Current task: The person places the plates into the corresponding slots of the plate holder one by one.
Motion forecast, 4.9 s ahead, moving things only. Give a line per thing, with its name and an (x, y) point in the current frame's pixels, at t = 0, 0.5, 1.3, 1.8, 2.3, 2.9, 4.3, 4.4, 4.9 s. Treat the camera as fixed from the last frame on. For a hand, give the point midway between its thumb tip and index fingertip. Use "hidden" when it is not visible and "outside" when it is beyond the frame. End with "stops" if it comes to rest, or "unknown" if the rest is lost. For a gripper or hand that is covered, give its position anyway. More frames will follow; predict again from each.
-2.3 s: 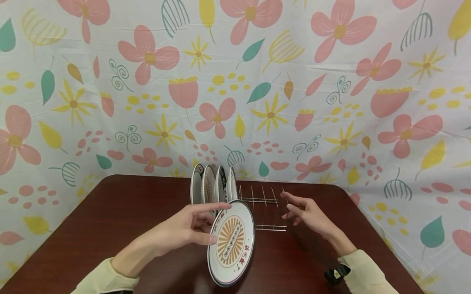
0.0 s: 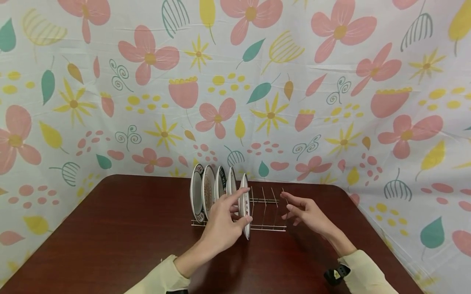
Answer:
left hand: (258, 203) (257, 200) (258, 195) (257, 195) (248, 204) (197, 221) (201, 225) (201, 225) (197, 222)

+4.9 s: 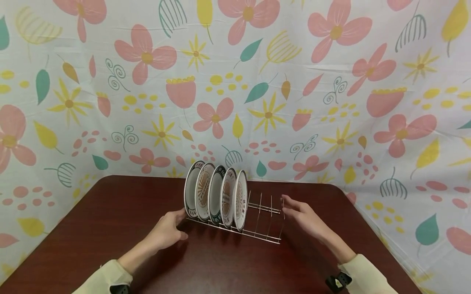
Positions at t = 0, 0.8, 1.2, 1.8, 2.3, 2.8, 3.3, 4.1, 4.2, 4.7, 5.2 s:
white plate with orange sunburst pattern: (241, 200) (237, 203) (236, 203) (236, 203) (235, 204) (233, 205) (228, 208) stops
metal wire plate rack: (235, 215) (234, 218) (233, 219) (233, 219) (232, 220) (231, 221) (228, 226) stops
left hand: (195, 222) (196, 214) (195, 219) (245, 249) (247, 237) (250, 237) (240, 242) (224, 238) stops
right hand: (290, 201) (290, 214) (289, 210) (282, 209) (279, 211) (274, 216) (264, 230) (250, 238) stops

